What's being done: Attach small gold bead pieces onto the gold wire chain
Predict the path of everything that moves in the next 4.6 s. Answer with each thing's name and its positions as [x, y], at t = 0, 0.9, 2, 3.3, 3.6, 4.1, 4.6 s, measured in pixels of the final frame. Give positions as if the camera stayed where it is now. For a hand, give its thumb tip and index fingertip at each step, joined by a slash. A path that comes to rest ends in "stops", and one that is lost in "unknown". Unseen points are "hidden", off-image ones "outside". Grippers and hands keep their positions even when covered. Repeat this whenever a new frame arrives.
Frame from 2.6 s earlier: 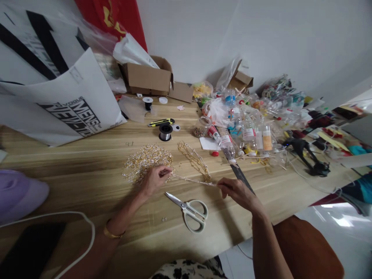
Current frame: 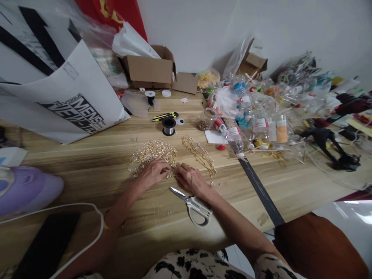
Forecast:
beaded gold wire chain: [176, 170] [186, 169] [189, 169] [189, 169] [189, 169] [189, 170] [190, 165]
left hand: [167, 171]/[169, 174] [171, 172]/[171, 175] [173, 183]/[178, 168] [169, 183]/[171, 170] [166, 178]/[169, 170] [168, 174]/[172, 172] [167, 173]/[172, 172]
right hand: [177, 176]/[177, 175] [185, 166]/[187, 168] [188, 164]/[190, 167] [188, 164]/[189, 167] [188, 164]/[189, 167] [187, 165]/[189, 167] [189, 163]/[190, 164]

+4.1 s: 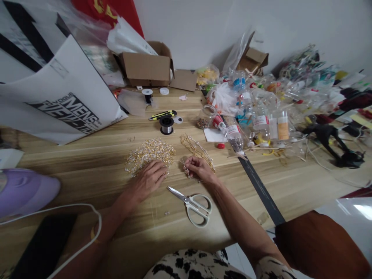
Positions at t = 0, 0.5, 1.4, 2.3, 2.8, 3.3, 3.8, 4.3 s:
beaded gold wire chain: [187, 170] [187, 165] [250, 148] [206, 144] [204, 153] hidden hidden hidden
right hand: [185, 165]/[187, 166] [186, 162]/[188, 163] [253, 149]/[254, 148] [201, 130]/[202, 131] [195, 136]/[193, 133] [189, 152]/[186, 151] [188, 154]/[185, 153] [192, 153]/[187, 153]

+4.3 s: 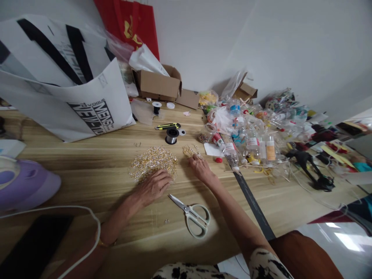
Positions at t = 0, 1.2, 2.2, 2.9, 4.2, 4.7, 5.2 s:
thin gold wire strand: hidden [174, 171] [173, 166] [174, 185] [173, 196] [173, 198] [171, 200]
left hand: [171, 183]/[175, 183] [170, 176]/[170, 177] [168, 174]/[166, 181] [176, 184]/[174, 189] [177, 196]/[174, 203] [177, 199]/[172, 205] [175, 200]/[170, 207]
right hand: [194, 163]/[189, 163] [174, 169]/[173, 171] [177, 167]/[174, 164] [171, 141]/[170, 126] stops

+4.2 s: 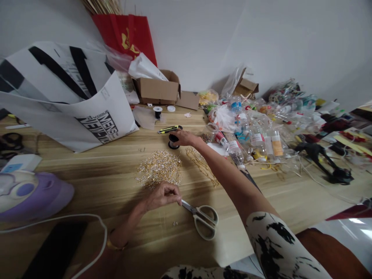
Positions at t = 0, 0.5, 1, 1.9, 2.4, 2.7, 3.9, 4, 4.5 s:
white-handled scissors: [199, 215] [199, 215] [199, 215] [202, 221] [210, 227] stops
thin gold wire strand: [179, 198] [179, 201] [177, 203] [178, 200] [180, 193] [180, 192] [181, 192] [180, 191] [178, 188]
left hand: [183, 198]/[180, 206] [183, 202]/[179, 208] [181, 203]/[177, 209] [178, 196]/[176, 204] [180, 196]/[179, 203] [179, 191]/[176, 196] [180, 193]/[178, 199] [179, 191]/[178, 197] [177, 189]/[178, 193]
right hand: [173, 144]/[170, 134] [171, 142]/[169, 131] [172, 142]/[171, 131] [207, 227]/[202, 217] [192, 201]/[184, 188] [185, 195]/[181, 195] [185, 193]/[182, 196] [184, 193]/[182, 195] [181, 192]/[179, 191]

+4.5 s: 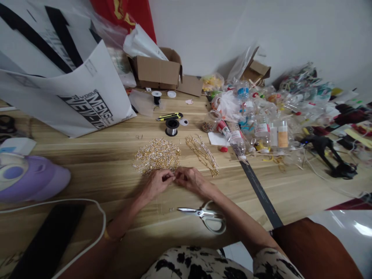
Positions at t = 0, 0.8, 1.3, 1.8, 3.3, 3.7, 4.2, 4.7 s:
thin gold wire strand: [175, 177] [183, 168] [187, 165] stops
left hand: [174, 177]/[174, 181] [173, 169]/[177, 164] [184, 163]/[183, 150] [182, 169]/[182, 155] [174, 177]/[175, 162] [174, 176]/[177, 161] [173, 174]/[173, 159] [168, 164]/[168, 150]
right hand: [177, 180]/[175, 180] [184, 168]/[185, 171] [189, 162]/[190, 165] [189, 162]/[190, 165] [188, 162]/[189, 166] stops

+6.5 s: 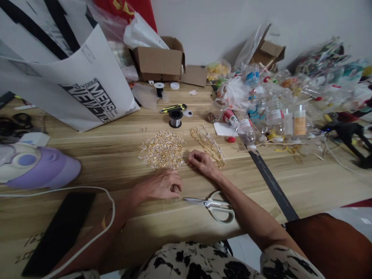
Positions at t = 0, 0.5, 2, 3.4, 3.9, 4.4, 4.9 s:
left hand: [181, 196]/[178, 195] [178, 196]/[177, 200] [173, 188]/[177, 189] [177, 181]/[183, 181] [174, 181]/[174, 184] [177, 178]/[175, 184] [188, 175]/[188, 180]

